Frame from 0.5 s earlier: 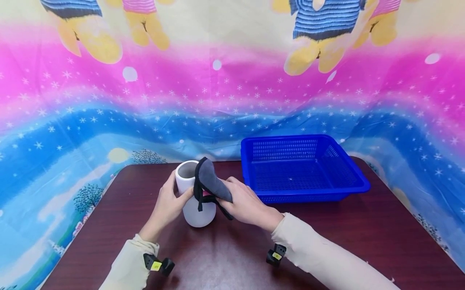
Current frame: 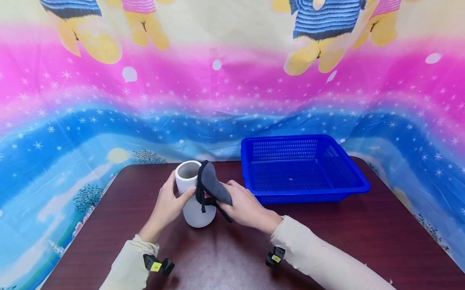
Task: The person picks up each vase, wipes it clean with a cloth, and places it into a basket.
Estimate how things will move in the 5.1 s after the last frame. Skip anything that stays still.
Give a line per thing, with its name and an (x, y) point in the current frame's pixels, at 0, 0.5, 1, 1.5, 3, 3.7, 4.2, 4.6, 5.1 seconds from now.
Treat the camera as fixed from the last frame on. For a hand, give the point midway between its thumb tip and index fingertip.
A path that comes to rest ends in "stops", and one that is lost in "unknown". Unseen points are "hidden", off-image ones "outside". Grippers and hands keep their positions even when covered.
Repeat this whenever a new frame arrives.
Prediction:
dark gray cleaning cloth: (211, 186) (212, 188) (213, 190) (214, 192) (216, 201) (218, 205) (218, 205) (219, 211) (220, 213)
right hand: (217, 196) (218, 200) (219, 202) (219, 204) (224, 215) (226, 220) (226, 220) (229, 226) (230, 225)

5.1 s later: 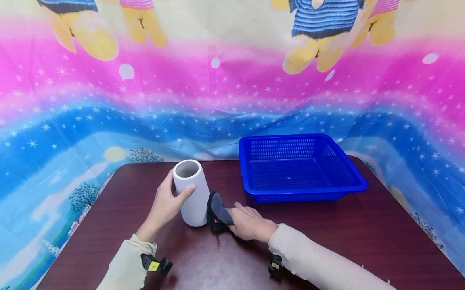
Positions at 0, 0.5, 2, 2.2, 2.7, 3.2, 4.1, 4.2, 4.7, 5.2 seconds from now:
dark gray cleaning cloth: (218, 212) (220, 214) (225, 214) (226, 213) (229, 208) (229, 205) (223, 194) (222, 192) (216, 184) (208, 183)
right hand: (228, 224) (231, 225) (236, 221) (237, 220) (238, 216) (237, 214) (228, 199) (227, 197) (222, 189) (216, 188)

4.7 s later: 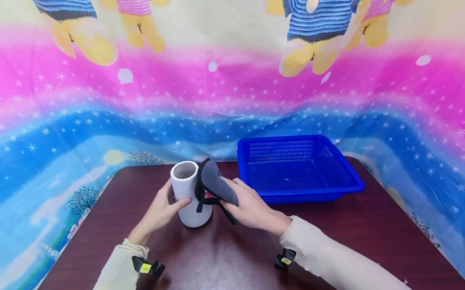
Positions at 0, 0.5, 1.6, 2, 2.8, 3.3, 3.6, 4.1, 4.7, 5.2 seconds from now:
dark gray cleaning cloth: (214, 185) (207, 184) (206, 188) (206, 190) (208, 194) (208, 196) (209, 200) (212, 209) (213, 215) (216, 220)
right hand: (220, 191) (214, 190) (212, 196) (213, 198) (214, 203) (215, 206) (215, 209) (220, 224) (221, 229) (225, 234)

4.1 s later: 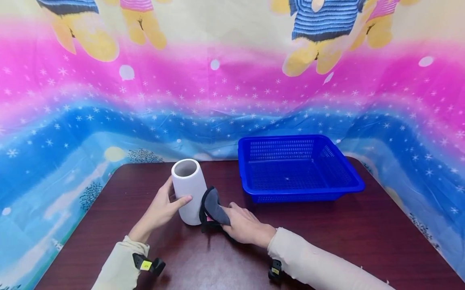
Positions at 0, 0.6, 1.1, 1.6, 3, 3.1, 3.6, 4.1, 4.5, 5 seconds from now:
dark gray cleaning cloth: (213, 208) (215, 214) (217, 219) (218, 219) (224, 207) (224, 205) (222, 195) (218, 187) (213, 184) (211, 185)
right hand: (221, 223) (222, 228) (226, 233) (227, 232) (233, 217) (233, 214) (229, 200) (224, 192) (219, 192) (217, 196)

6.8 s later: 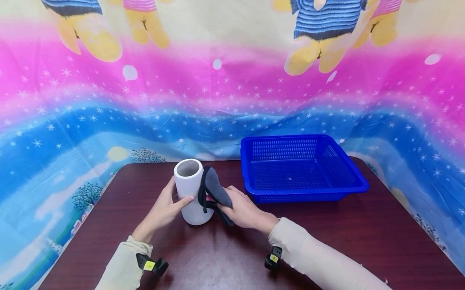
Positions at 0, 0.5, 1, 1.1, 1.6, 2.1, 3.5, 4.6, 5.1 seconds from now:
dark gray cleaning cloth: (214, 190) (214, 194) (215, 194) (215, 196) (215, 202) (217, 207) (218, 215) (223, 216) (223, 216)
right hand: (219, 203) (221, 207) (220, 208) (220, 208) (222, 215) (224, 220) (229, 229) (235, 229) (235, 229)

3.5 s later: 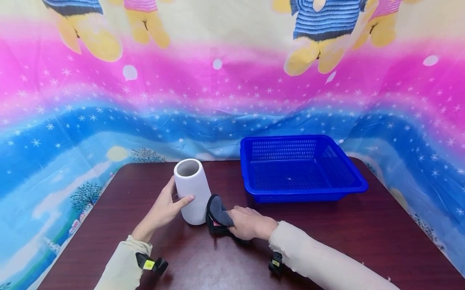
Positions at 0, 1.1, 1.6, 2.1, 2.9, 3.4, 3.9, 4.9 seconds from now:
dark gray cleaning cloth: (218, 214) (223, 216) (223, 216) (224, 211) (220, 186) (207, 179) (204, 181) (206, 186)
right hand: (229, 229) (234, 228) (234, 228) (235, 222) (227, 196) (214, 185) (213, 188) (213, 194)

